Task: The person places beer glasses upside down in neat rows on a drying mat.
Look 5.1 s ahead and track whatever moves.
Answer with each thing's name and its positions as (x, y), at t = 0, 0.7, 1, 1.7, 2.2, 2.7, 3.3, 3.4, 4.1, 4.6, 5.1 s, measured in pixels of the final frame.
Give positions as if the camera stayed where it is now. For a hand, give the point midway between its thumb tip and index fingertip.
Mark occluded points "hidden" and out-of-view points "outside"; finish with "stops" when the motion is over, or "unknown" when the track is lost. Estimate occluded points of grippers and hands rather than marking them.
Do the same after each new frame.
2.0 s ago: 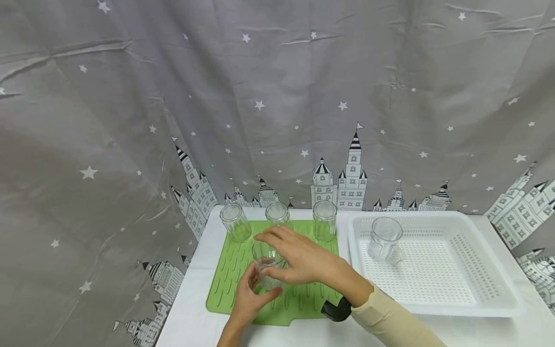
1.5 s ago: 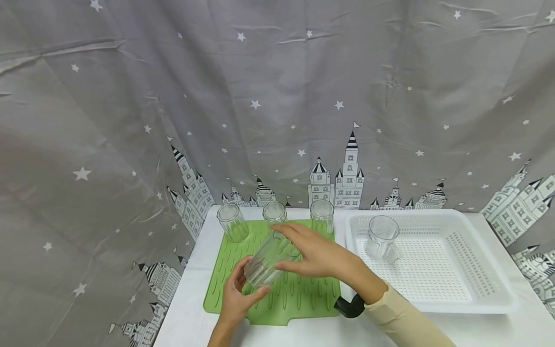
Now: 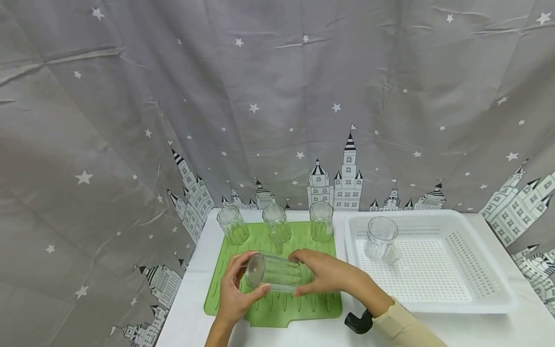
clear glass beer mug: (277, 274) (262, 278) (263, 279) (260, 279) (259, 279) (256, 278) (249, 268) (248, 265) (248, 259) (250, 253) (250, 253)
left hand: (252, 267) (250, 266) (250, 266) (248, 267) (248, 268) (244, 267) (241, 257) (240, 256) (239, 255) (239, 245) (240, 246)
right hand: (281, 275) (283, 273) (286, 269) (334, 234) (362, 227) stops

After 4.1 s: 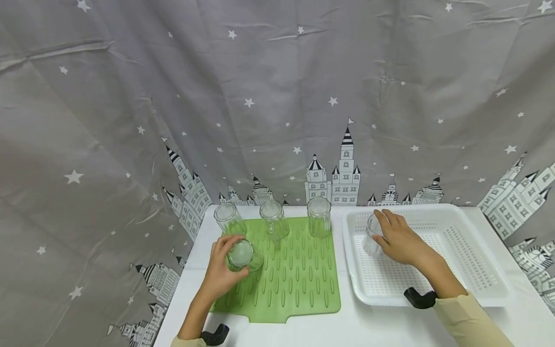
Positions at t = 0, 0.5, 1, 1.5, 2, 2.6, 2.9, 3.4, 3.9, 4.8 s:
clear glass beer mug: (376, 234) (376, 234) (376, 234) (376, 234) (376, 234) (376, 234) (376, 234) (377, 234) (375, 233) (384, 218)
left hand: (237, 252) (237, 243) (237, 244) (224, 253) (223, 272) (228, 276) unknown

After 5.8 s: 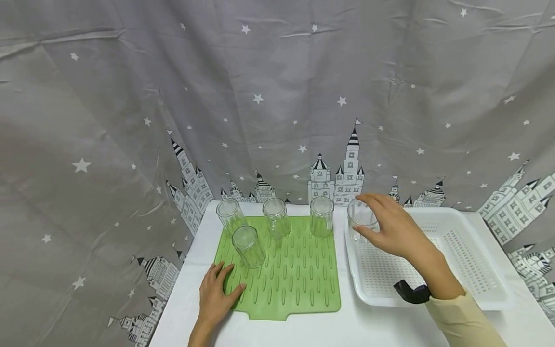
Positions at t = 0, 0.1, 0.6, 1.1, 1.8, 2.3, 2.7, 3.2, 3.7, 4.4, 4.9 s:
clear glass beer mug: (361, 222) (357, 222) (329, 227) (307, 232) (306, 233) (306, 233) (305, 233) (303, 238) stops
left hand: (229, 273) (229, 273) (229, 273) (229, 273) (226, 282) (273, 258) (290, 248) (294, 247) (295, 247) (285, 250) (281, 248)
right hand: (345, 212) (342, 211) (313, 216) (289, 222) (288, 222) (288, 222) (287, 223) (285, 226) (286, 227) (298, 222) (309, 217)

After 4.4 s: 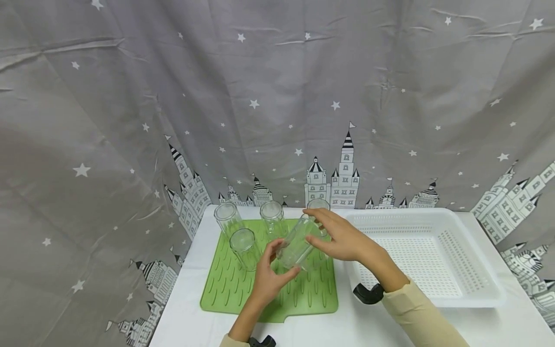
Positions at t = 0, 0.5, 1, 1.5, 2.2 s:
clear glass beer mug: (299, 242) (302, 242) (293, 248) (288, 253) (292, 252)
left hand: (282, 252) (278, 250) (278, 242) (283, 243) (286, 241)
right hand: (294, 223) (305, 219) (304, 226) (314, 232) (326, 235)

